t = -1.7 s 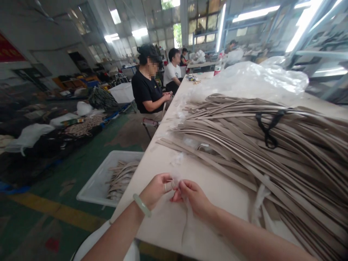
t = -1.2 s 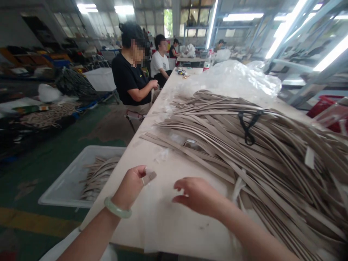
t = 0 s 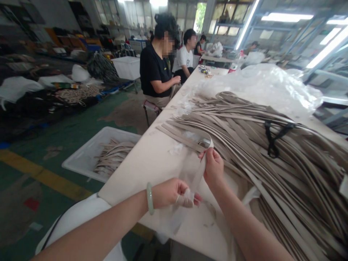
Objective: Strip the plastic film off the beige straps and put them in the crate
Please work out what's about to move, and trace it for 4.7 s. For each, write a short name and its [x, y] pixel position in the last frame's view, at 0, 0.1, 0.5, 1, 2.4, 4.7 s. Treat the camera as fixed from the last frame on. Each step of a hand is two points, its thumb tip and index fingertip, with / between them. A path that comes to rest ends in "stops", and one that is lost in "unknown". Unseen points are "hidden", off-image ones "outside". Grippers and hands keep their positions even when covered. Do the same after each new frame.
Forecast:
beige strap: [209, 145] [212, 143] [190, 139] [219, 141] [204, 157] [190, 146]
clear plastic film sleeve: [174, 220] [168, 227] [164, 215] [160, 216] [154, 232] [186, 152]
left hand: [197, 208]/[193, 207] [200, 215]/[191, 211] [186, 195]/[178, 192] [184, 202]/[184, 197] [186, 212]/[182, 214] [182, 167]/[180, 178]
right hand: [211, 146]/[205, 154] [212, 146]/[205, 153] [183, 166]/[183, 177] [214, 153]/[206, 156] [198, 162]/[189, 165] [206, 197]/[202, 184]

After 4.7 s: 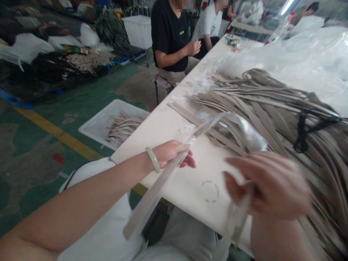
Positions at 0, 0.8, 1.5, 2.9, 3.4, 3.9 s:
beige strap: [209, 123] [177, 140] [179, 158] [186, 157] [109, 142] [109, 118]
clear plastic film sleeve: [201, 130] [188, 143] [187, 157] hidden [103, 134] [101, 116]
left hand: [194, 145]/[190, 155] [189, 135]/[185, 133] [197, 147]/[196, 151] [189, 166]/[191, 155] [66, 105]/[78, 114] [85, 98]/[89, 102]
right hand: [225, 175]/[222, 162] [235, 142]/[225, 141] [206, 144]/[195, 148] unknown

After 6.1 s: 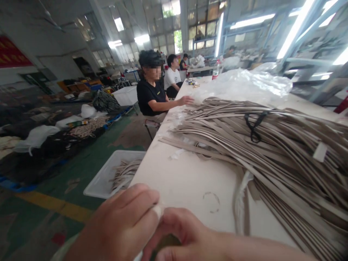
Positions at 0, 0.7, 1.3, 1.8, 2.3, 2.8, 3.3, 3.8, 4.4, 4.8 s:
beige strap: hidden hidden hidden hidden [204, 126] [192, 150] [224, 148] [215, 161] [215, 183] [229, 182]
clear plastic film sleeve: [159, 212] [162, 226] [151, 214] [122, 214] [90, 215] [83, 217] [85, 216] [84, 216] [86, 216] outside
left hand: [148, 219]/[156, 217] [183, 180]/[172, 187] [176, 182]/[166, 187] [178, 180]/[169, 187] [179, 181]/[173, 186] [178, 181]/[171, 186] [182, 185]/[174, 188] [185, 197]/[179, 197] [197, 232]/[193, 232] [198, 236]/[187, 241]
right hand: outside/[141, 251] [183, 189]/[184, 192] [241, 165]/[239, 164] [231, 157]/[232, 159] [218, 131]/[220, 138] [195, 169]/[197, 177] [202, 166]/[198, 166] [185, 191]/[179, 183] [205, 188]/[188, 188] [201, 201]/[187, 197]

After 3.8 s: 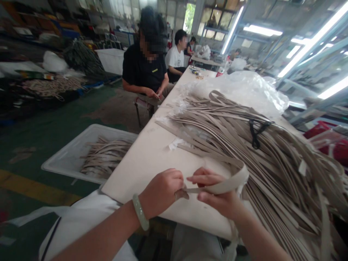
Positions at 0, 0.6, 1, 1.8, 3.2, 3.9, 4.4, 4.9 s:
beige strap: [237, 163] [245, 190] [260, 191] [344, 256] [219, 244] [230, 220] [216, 204] [187, 152]
clear plastic film sleeve: [49, 211] [52, 210] outside [153, 245] [174, 229] [173, 226] [169, 225] [177, 159]
left hand: [188, 193]/[182, 193] [207, 235]/[201, 234] [204, 238]/[191, 242] outside [192, 225]/[177, 227] [193, 220]/[176, 220] [189, 248]/[192, 233] [185, 174]/[182, 184]
right hand: [202, 191]/[192, 180] [240, 196]/[212, 191] [220, 205]/[199, 197] outside/[243, 241] [230, 195]/[207, 197] [229, 204]/[211, 195] [229, 196]/[209, 196] unknown

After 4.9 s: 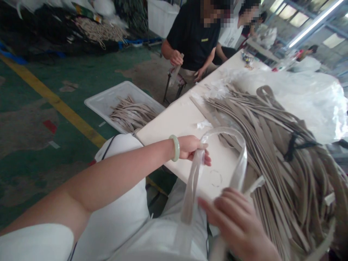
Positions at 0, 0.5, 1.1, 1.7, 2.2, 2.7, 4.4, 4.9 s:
beige strap: [223, 131] [204, 142] [184, 173] [184, 162] [173, 174] [179, 191] [193, 147] [164, 124]
clear plastic film sleeve: [209, 134] [212, 162] [225, 163] [225, 159] [194, 167] [195, 171] hidden [140, 111]
left hand: [211, 150]/[207, 156] [210, 138]/[203, 149] [230, 165]/[215, 175] [225, 160]/[214, 167] [226, 156]/[226, 151] [219, 130]/[216, 144] [196, 156]/[201, 143] [122, 79]/[129, 88]

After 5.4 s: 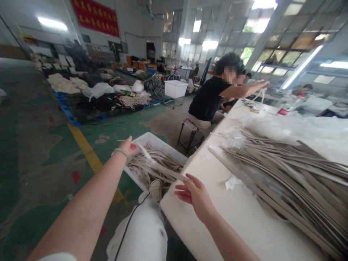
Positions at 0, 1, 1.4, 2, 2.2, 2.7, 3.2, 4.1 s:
clear plastic film sleeve: hidden [249, 207] [251, 232] outside outside outside outside outside
beige strap: hidden hidden hidden hidden hidden hidden outside [343, 218]
left hand: [139, 134]/[140, 139] [226, 225]/[225, 231] unknown
right hand: [186, 177]/[187, 174] [257, 191]/[249, 178] [257, 189]/[251, 176] outside outside outside/[247, 260] outside outside

